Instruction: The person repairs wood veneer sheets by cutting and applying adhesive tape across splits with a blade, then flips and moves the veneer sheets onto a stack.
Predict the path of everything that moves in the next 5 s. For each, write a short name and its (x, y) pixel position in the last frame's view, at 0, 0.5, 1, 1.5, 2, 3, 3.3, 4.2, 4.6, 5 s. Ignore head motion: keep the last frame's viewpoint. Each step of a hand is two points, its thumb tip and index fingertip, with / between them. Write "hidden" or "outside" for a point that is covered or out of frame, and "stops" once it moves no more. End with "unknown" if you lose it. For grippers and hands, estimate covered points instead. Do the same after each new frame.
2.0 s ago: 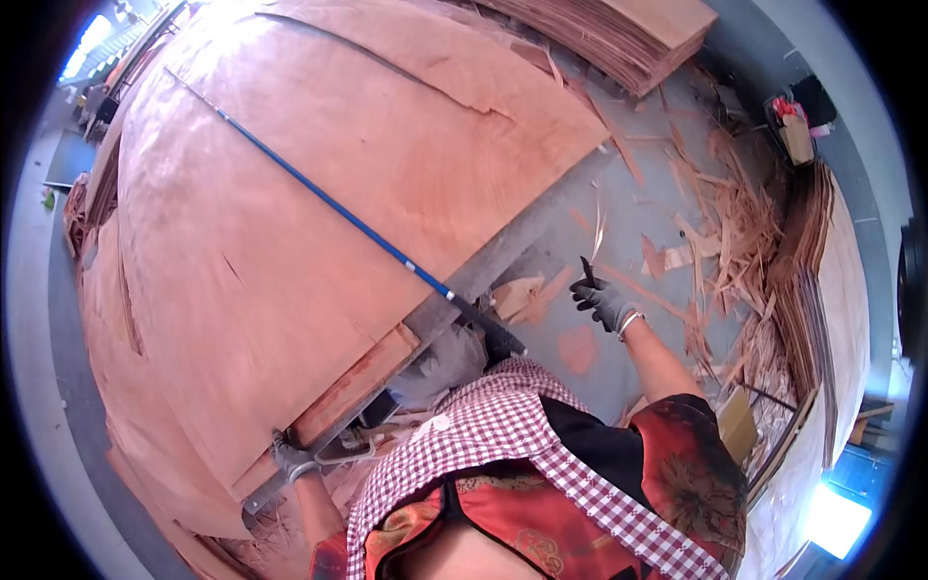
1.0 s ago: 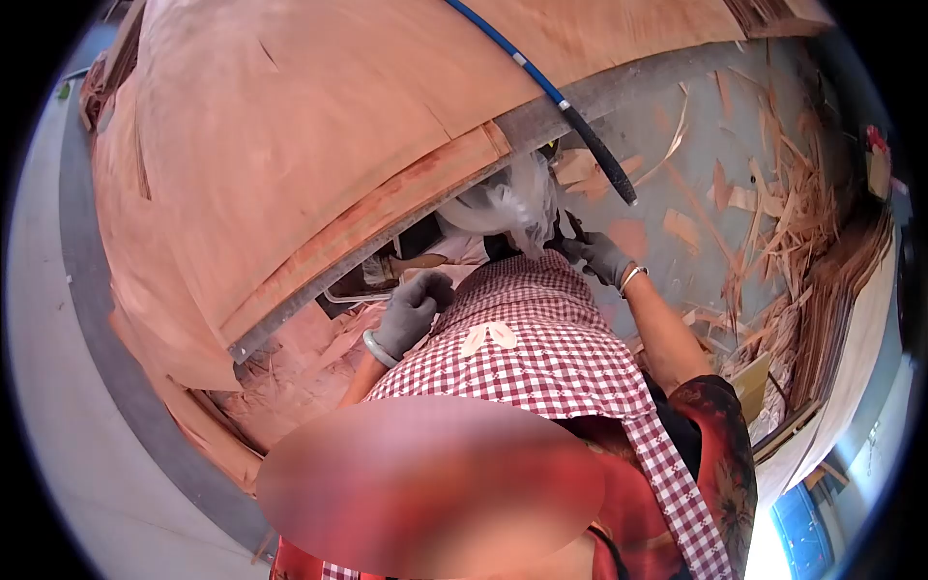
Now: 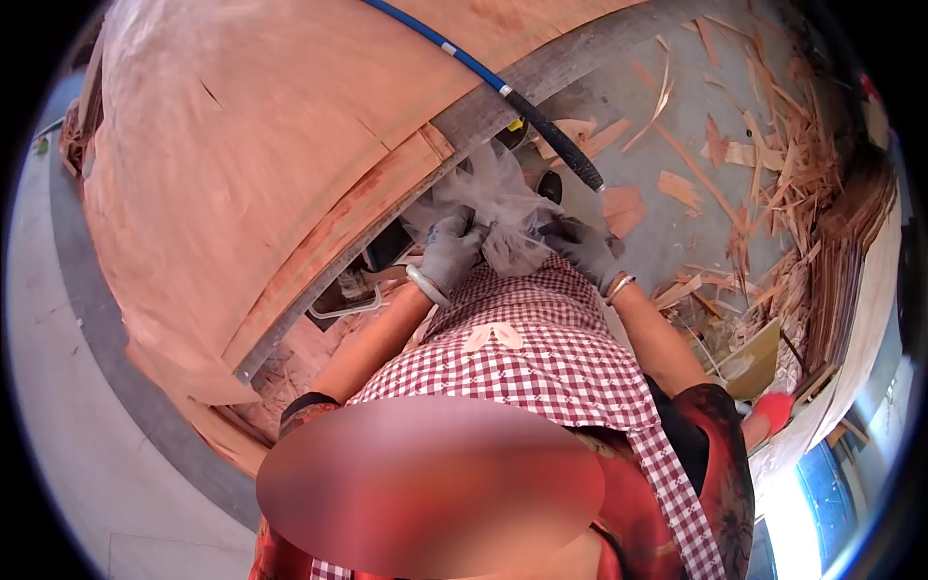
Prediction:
dark utility blade: (548, 226) (536, 233) (650, 88) hidden (424, 253) hidden hidden (821, 138) (824, 41) hidden
white adhesive tape strip: hidden (512, 244) (602, 102) (567, 199) (487, 295) (409, 344) (434, 441) (816, 139) hidden hidden
clear plastic bag of tape: (500, 217) (499, 221) (518, 214) (496, 209) (516, 234) stops
left hand: (485, 228)/(480, 229) (495, 249)/(481, 197) (501, 226)/(502, 206) (453, 272)/(461, 278) (451, 329)/(464, 318) (414, 431)/(414, 434) (447, 414)/(445, 416) (817, 134)/(812, 131) unknown
right hand: (545, 238)/(545, 226) (527, 262)/(515, 252) unknown

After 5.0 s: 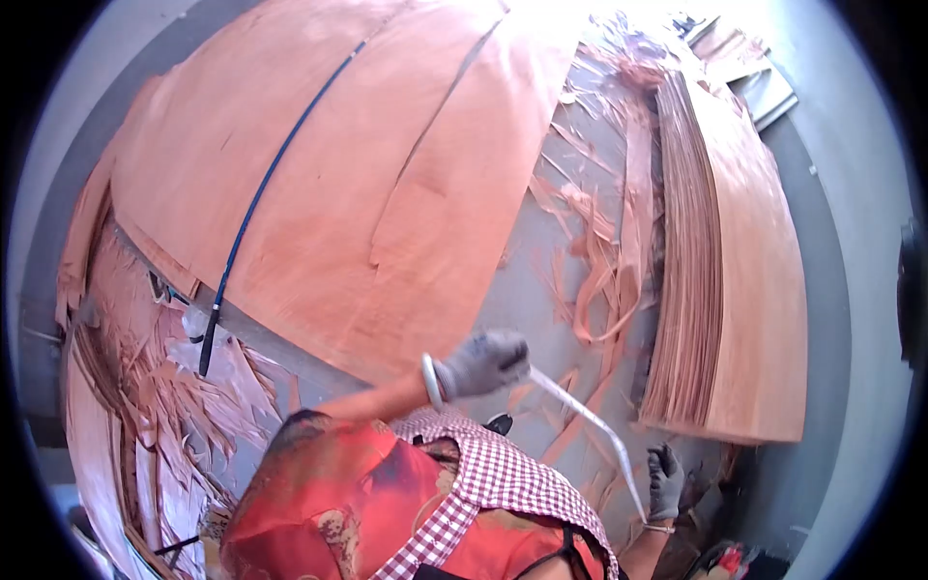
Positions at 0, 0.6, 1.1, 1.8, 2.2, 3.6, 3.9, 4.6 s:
dark utility blade: (655, 458) (607, 236) (623, 152) (603, 90) (603, 50) (502, 8) (502, 7) outside
white adhesive tape strip: (602, 428) (587, 257) (609, 156) (597, 96) (596, 65) (550, 23) stops
left hand: (523, 366)/(517, 360) (493, 180)/(489, 179) (443, 120)/(437, 121) (504, 41)/(493, 29) (485, 39)/(481, 39) (507, 29)/(506, 27) (503, 22)/(499, 25) (500, 26)/(493, 25)
right hand: (650, 458)/(652, 452) (605, 246)/(595, 243) (622, 158)/(616, 160) (606, 93)/(600, 98) (604, 55)/(602, 56) (507, 9)/(508, 11) (508, 9)/(510, 9) (516, 1)/(514, 3)

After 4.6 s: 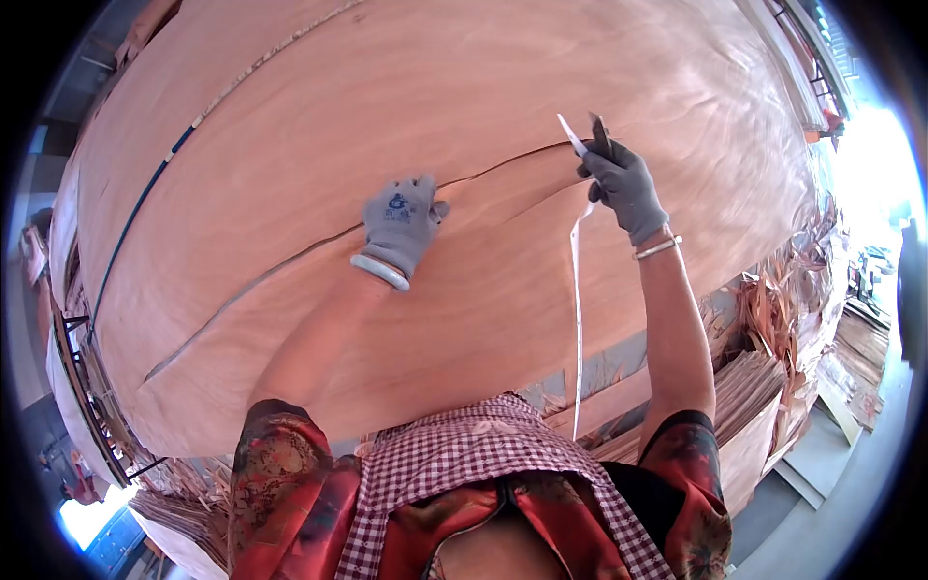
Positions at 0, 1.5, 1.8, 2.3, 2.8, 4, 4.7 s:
dark utility blade: (600, 136) (637, 177) (662, 176) (638, 202) (578, 221) (326, 229) (355, 277)
white adhesive tape strip: (577, 283) (619, 265) (633, 276) (626, 281) (598, 303) (378, 333) (394, 353)
left hand: (440, 208)/(423, 195) (551, 182)/(560, 152) (631, 195)/(639, 169) (602, 190)/(618, 166) (546, 243)/(552, 206) (301, 280)/(293, 249) (318, 286)/(318, 249)
right hand: (588, 155)/(584, 152) (624, 188)/(613, 187) (649, 191)/(651, 193) (625, 217)/(619, 214) (572, 241)/(577, 245) (323, 255)/(330, 250) (348, 296)/(355, 296)

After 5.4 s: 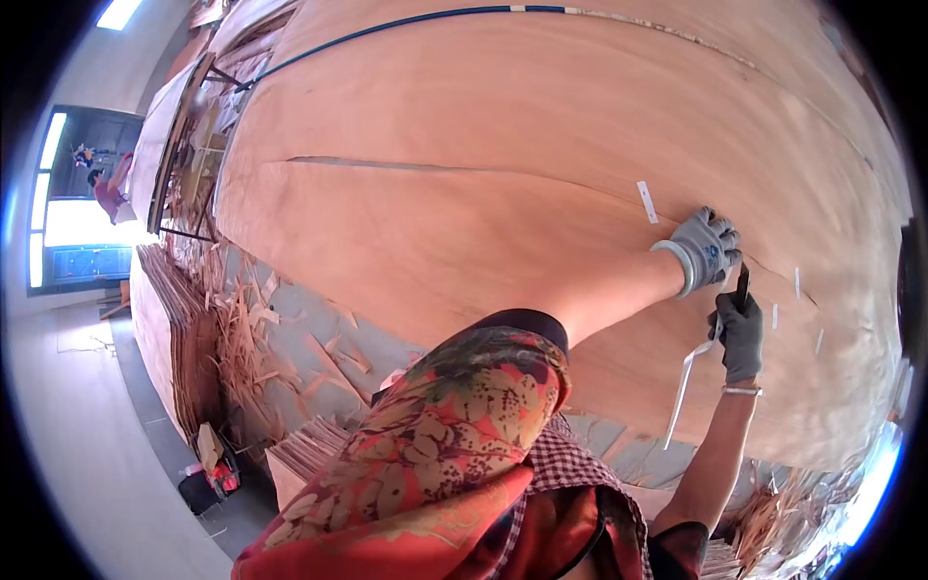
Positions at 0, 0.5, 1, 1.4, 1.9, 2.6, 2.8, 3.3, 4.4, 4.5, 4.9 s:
dark utility blade: (742, 286) (634, 270) (438, 176) (379, 160) (351, 143) (429, 152) (487, 158) (478, 181) (297, 153) (296, 158) (279, 185)
white adhesive tape strip: (687, 365) (591, 349) (432, 249) (379, 223) (371, 212) (426, 222) (481, 227) (473, 259) (286, 210) (286, 209) (278, 219)
left hand: (720, 269)/(735, 253) (452, 231)/(454, 188) (347, 196)/(345, 165) (333, 191)/(333, 166) (327, 177)/(322, 155) (331, 181)/(339, 156) (390, 179)/(399, 154) (447, 200)/(463, 178) (276, 178)/(278, 158) (277, 180)/(280, 159) (282, 180)/(286, 158)
right hand: (722, 295)/(721, 300) (614, 286)/(615, 282) (427, 187)/(431, 182) (371, 171)/(378, 168) (344, 162)/(353, 160) (413, 163)/(421, 173) (470, 174)/(479, 172) (465, 197)/(474, 210) (290, 165)/(302, 165) (289, 171)/(301, 172) (271, 196)/(281, 197)

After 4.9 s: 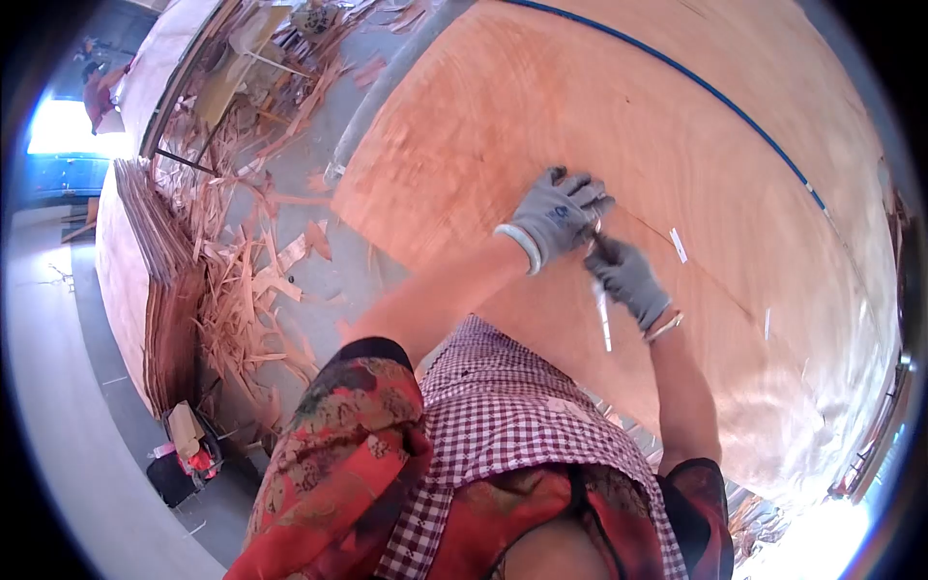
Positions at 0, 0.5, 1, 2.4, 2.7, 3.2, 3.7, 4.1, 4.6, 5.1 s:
dark utility blade: (603, 246) (527, 169) (511, 180) (536, 193) (520, 181) (282, 151) (304, 71) outside hidden outside
white adhesive tape strip: (600, 304) (495, 225) (481, 225) (531, 248) (504, 196) (264, 160) (287, 68) outside hidden outside
left hand: (591, 230)/(611, 202) (449, 208)/(464, 174) (453, 186)/(475, 162) (510, 189)/(530, 164) (499, 188)/(519, 164) (252, 145)/(257, 150) (240, 41)/(241, 50) outside unknown
right hand: (588, 259)/(591, 261) (500, 185)/(506, 177) (489, 200)/(499, 195) (522, 192)/(532, 210) (502, 195)/(506, 178) (271, 167)/(283, 153) (289, 82)/(297, 75) outside unknown

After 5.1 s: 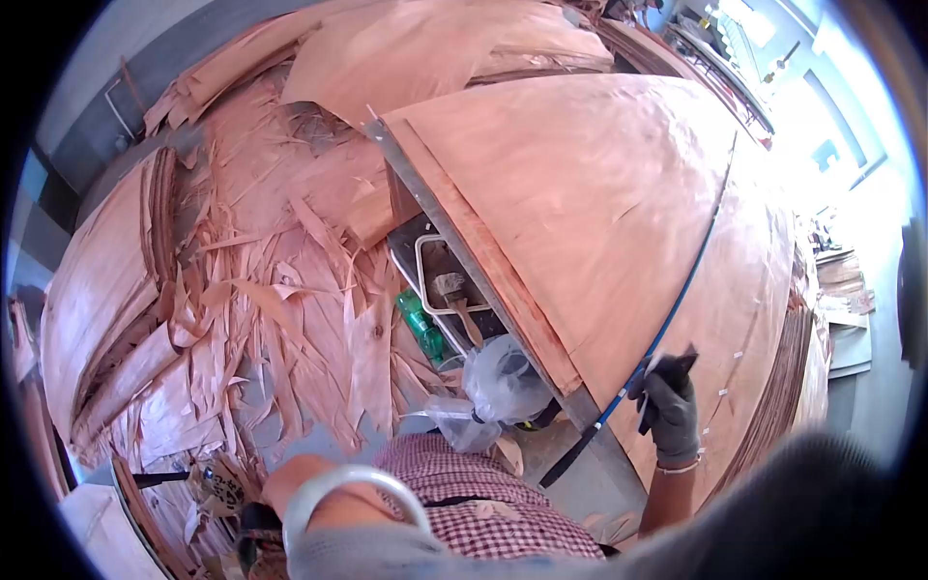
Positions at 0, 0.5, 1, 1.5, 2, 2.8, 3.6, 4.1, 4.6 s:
dark utility blade: (682, 362) (633, 487) (617, 483) (594, 448) hidden hidden (650, 559) outside outside
long blue rod: (679, 302) (679, 302) (679, 302) (690, 294) (705, 306) (440, 206) hidden hidden hidden
large split wood veneer sheet: (638, 232) (638, 232) (635, 238) (674, 223) (697, 230) (706, 268) (746, 381) (766, 491) (784, 566)
white adhesive tape strip: (645, 399) (628, 469) (620, 466) (617, 469) (617, 469) (617, 469) hidden hidden hidden
left hand: (510, 545)/(566, 556) (432, 201)/(445, 201) (433, 133)/(430, 138) (511, 98)/(507, 104) (525, 242)/(528, 241) (540, 191)/(537, 183) (548, 414)/(545, 410) (743, 511)/(747, 496) outside
right hand: (649, 384)/(647, 371) (626, 481)/(619, 485) (617, 473)/(619, 474) (584, 444)/(597, 442) (611, 448)/(609, 455) (462, 458)/(464, 453) (641, 558)/(661, 537) outside outside

